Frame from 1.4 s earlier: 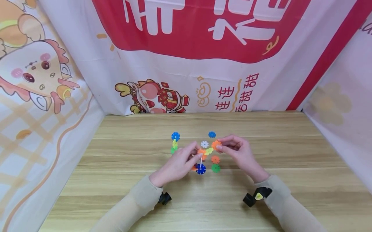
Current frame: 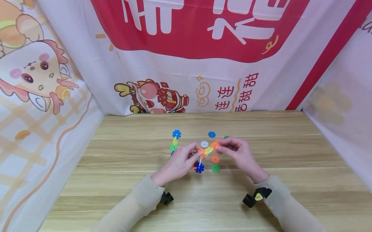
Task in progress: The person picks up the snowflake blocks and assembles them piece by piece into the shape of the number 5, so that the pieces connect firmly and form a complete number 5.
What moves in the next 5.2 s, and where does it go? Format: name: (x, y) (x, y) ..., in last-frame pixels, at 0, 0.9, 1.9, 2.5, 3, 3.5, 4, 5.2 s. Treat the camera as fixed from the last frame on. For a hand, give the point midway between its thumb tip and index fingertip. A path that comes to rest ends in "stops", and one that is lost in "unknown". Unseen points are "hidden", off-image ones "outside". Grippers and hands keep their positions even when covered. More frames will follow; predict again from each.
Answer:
multicolored snowflake block assembly: (199, 168) (201, 174) (196, 174) (196, 175) (197, 176) (197, 177) (194, 175) (193, 175)
orange snowflake block: (216, 146) (204, 146) (202, 146) (202, 147) (202, 148) (202, 149) (200, 147) (199, 148)
orange snowflake block: (215, 159) (215, 159) (215, 159) (212, 148) (209, 147) (209, 148) stops
white snowflake block: hidden (204, 154) (204, 154) (204, 154) (204, 154) (204, 154) (204, 154) (215, 144)
right hand: (214, 145) (206, 143) (211, 157) (210, 147) (209, 148) (208, 148) (201, 151) (211, 143)

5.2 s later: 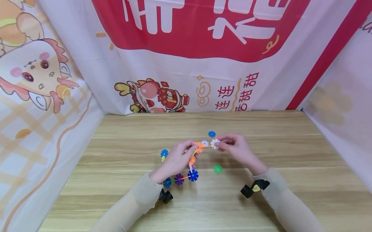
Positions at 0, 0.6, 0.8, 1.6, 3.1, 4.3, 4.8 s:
multicolored snowflake block assembly: (193, 175) (193, 175) (194, 175) (195, 175) (213, 173) stops
orange snowflake block: (206, 146) (206, 147) (206, 147) (206, 147) (200, 148) stops
white snowflake block: (215, 144) (215, 145) (214, 146) (214, 146) (203, 142) stops
left hand: (196, 148) (196, 148) (197, 148) (198, 147) (199, 141) stops
right hand: (212, 142) (212, 143) (212, 143) (211, 143) (209, 138) (213, 168) (215, 166)

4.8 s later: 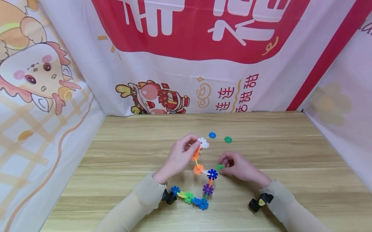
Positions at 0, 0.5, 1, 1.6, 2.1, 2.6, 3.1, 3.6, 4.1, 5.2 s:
light green snowflake block: (220, 168) (215, 145) (211, 141) (207, 143) stops
white snowflake block: (206, 145) (206, 145) (206, 145) (206, 145) (206, 145) (206, 145) (207, 145) (209, 145) (213, 138) (213, 140)
right hand: (216, 167) (214, 145) (209, 141) (208, 144) (207, 146) (205, 140) (201, 145) (205, 143) (211, 136) (212, 137)

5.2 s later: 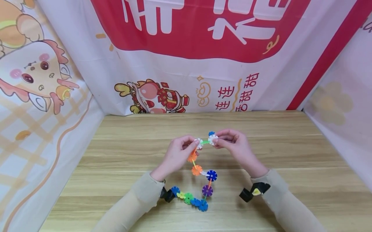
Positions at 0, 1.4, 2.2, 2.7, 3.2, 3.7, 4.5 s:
multicolored snowflake block assembly: (212, 175) (217, 165) stops
light green snowflake block: (206, 142) (204, 139) (199, 142) stops
white snowflake block: (213, 140) (207, 133) (203, 136) stops
dark green snowflake block: hidden hidden (228, 139) (227, 138) (222, 131) (214, 133) (210, 136)
left hand: (197, 143) (198, 138) stops
right hand: (212, 137) (207, 130) (223, 132) (224, 137) (219, 131) (213, 134) (209, 136)

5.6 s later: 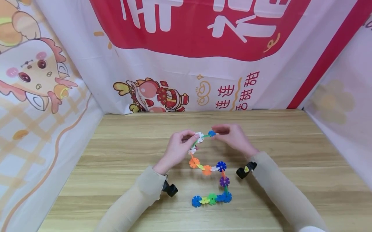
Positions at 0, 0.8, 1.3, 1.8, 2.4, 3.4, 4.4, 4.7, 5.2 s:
blue snowflake block: (212, 133) (212, 132) (214, 130) (213, 132) (212, 133) (210, 130) (208, 135) (207, 136) (205, 139)
right hand: (209, 132) (209, 132) (211, 128) (211, 129) (211, 130) (211, 169) (206, 196) (211, 197) (211, 194)

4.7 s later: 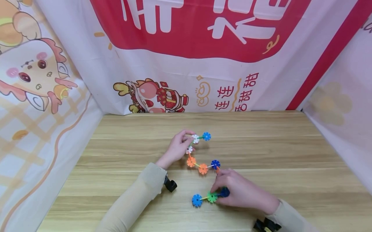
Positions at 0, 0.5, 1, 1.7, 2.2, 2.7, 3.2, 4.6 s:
multicolored snowflake block assembly: (209, 167) (206, 168) (210, 162) (215, 155) (214, 152) (207, 147) (204, 144) (202, 151)
orange snowflake block: (191, 162) (190, 161) (192, 152) (197, 158) (204, 154) (208, 150) (213, 146) (214, 160)
orange snowflake block: (189, 155) (189, 155) hidden hidden hidden hidden hidden (215, 167)
white snowflake block: (189, 150) (188, 148) hidden hidden hidden hidden hidden (214, 173)
light green snowflake block: hidden hidden hidden (205, 169) (207, 166) (209, 160) (212, 158) (209, 179)
white snowflake block: (195, 139) (195, 140) hidden hidden hidden hidden hidden (204, 183)
dark green snowflake block: (201, 137) (200, 140) (203, 151) (217, 175) (214, 177) (212, 173) (206, 169) (197, 184)
blue snowflake block: (206, 137) (205, 140) (212, 154) (224, 178) (219, 184) (213, 181) (202, 173) (190, 184)
left hand: (191, 136) (191, 137) (195, 141) (200, 153) (192, 137) (199, 134) (193, 128) (189, 125)
right hand: (210, 197) (211, 194) (220, 161) (220, 131) (221, 128) (209, 128) (203, 130) (213, 157)

